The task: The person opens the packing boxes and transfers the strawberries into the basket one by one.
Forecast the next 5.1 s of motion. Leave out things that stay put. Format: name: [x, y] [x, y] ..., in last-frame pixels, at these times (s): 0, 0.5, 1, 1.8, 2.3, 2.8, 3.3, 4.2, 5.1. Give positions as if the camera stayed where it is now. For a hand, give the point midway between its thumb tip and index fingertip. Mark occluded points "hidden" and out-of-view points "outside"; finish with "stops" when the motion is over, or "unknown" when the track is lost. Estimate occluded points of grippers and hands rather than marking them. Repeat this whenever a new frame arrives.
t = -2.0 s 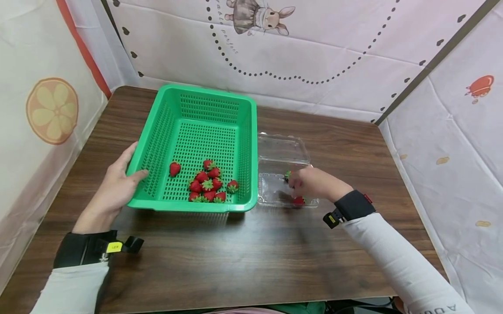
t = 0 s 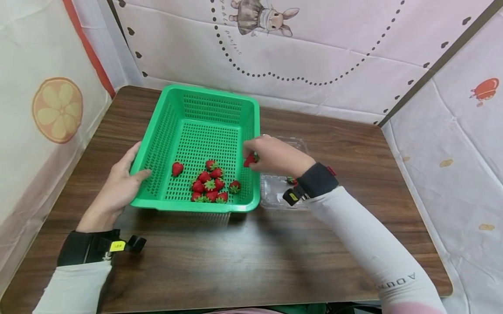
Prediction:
red strawberry: [251, 160] [212, 158] [192, 173] [188, 178] stops
red strawberry: [292, 181] [292, 181] [292, 181] [292, 181] [292, 181] [293, 179] [282, 187] [276, 167] [217, 162]
right hand: [240, 165] [202, 164] [182, 177] [207, 163] [268, 166] [284, 179] [276, 189] [264, 174] [206, 166]

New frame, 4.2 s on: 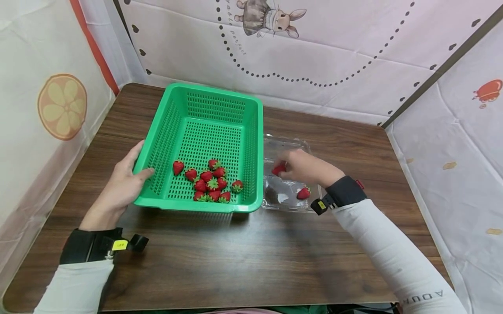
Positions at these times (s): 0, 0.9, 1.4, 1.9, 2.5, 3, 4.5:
red strawberry: [279, 168] [220, 161] [200, 169] [191, 162] stops
red strawberry: [303, 194] [303, 194] [303, 194] [303, 194] [303, 194] [303, 202] [295, 174]
right hand: [266, 174] [209, 166] [191, 172] [196, 157] [266, 165] [293, 192] [285, 174]

